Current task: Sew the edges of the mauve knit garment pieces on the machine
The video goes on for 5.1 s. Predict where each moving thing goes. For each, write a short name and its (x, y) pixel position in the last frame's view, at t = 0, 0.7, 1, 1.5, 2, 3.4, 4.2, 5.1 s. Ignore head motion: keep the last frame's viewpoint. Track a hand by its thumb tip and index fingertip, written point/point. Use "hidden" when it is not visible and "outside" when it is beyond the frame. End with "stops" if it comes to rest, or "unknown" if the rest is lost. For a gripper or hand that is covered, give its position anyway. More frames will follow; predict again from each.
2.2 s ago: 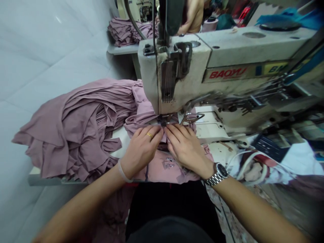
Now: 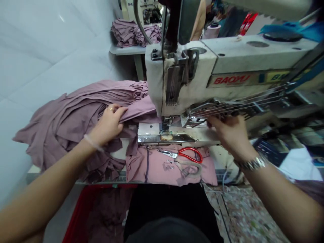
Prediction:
mauve knit garment piece: (143, 108) (147, 118) (202, 126) (151, 116) (145, 120) (143, 119) (144, 117) (145, 116)
left hand: (120, 120)/(128, 108) (119, 125)/(121, 116) (114, 130)/(111, 132) (94, 100)/(95, 109) (155, 144)/(160, 137) (160, 147)/(167, 135) (159, 142)/(165, 134) (165, 141)/(166, 131)
right hand: (211, 121)/(214, 119) (216, 150)/(217, 143) (272, 139)/(263, 140) (261, 131)/(245, 130) (186, 145)/(178, 139) (176, 146)/(168, 136) (169, 142)/(166, 130) (173, 138)/(167, 131)

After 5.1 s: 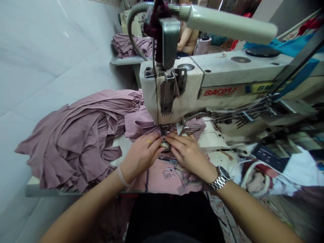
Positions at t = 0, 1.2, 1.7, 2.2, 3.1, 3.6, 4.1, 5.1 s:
mauve knit garment piece: hidden (127, 94) (139, 109) (140, 125) (150, 143) (140, 133) (138, 128) (143, 130)
left hand: (163, 149)/(164, 139) (119, 92)/(118, 91) (127, 119)/(134, 116) (99, 131)/(96, 131) (154, 156)/(163, 145) (159, 153)/(165, 142) (158, 153)/(164, 140) (159, 152)/(164, 146)

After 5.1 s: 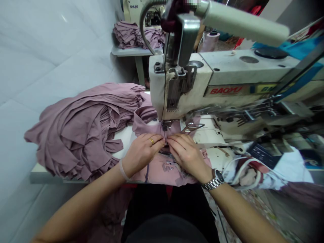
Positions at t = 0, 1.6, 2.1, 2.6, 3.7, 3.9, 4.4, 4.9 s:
mauve knit garment piece: hidden (147, 96) (141, 114) (144, 121) (143, 126) stops
left hand: (161, 146)/(165, 141) (150, 90)/(147, 92) (116, 127)/(126, 118) (118, 119)/(116, 124) (158, 149)/(166, 138) (155, 148)/(161, 140) (156, 148)/(162, 137) (158, 147)/(164, 137)

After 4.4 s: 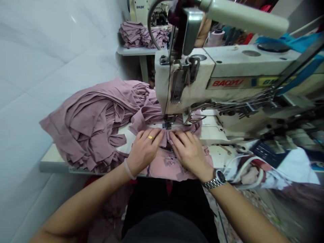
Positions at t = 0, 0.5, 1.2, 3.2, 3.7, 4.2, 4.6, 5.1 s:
mauve knit garment piece: hidden hidden hidden hidden (150, 93) (144, 107) (147, 108) (148, 115)
right hand: (173, 145)/(170, 134) (172, 141)/(167, 132) (172, 141)/(169, 130) (185, 117)/(186, 115) unknown

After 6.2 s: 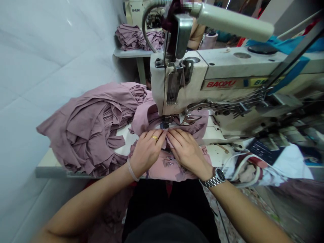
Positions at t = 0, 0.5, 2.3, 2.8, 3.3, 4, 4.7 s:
mauve knit garment piece: (145, 117) (145, 117) (149, 106) (149, 106) hidden hidden hidden
mauve knit garment piece: hidden hidden (130, 97) (148, 88) (142, 106) (151, 120) (152, 123)
left hand: (161, 142)/(166, 132) (160, 140)/(165, 130) (127, 102)/(129, 102) (150, 87)/(151, 86) (125, 116)/(128, 110) (129, 131)/(127, 128) (131, 139)/(127, 140)

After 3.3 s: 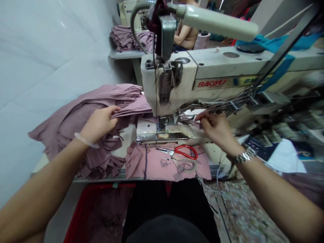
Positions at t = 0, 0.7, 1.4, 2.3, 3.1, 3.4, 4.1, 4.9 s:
mauve knit garment piece: (138, 107) (146, 121) (147, 124) (145, 124) stops
left hand: (120, 117)/(123, 111) (125, 132)/(123, 130) (126, 141)/(124, 142) (104, 140)/(101, 143) (151, 144)/(159, 135) (156, 144)/(162, 134) (157, 143)/(163, 132) (158, 142)/(162, 134)

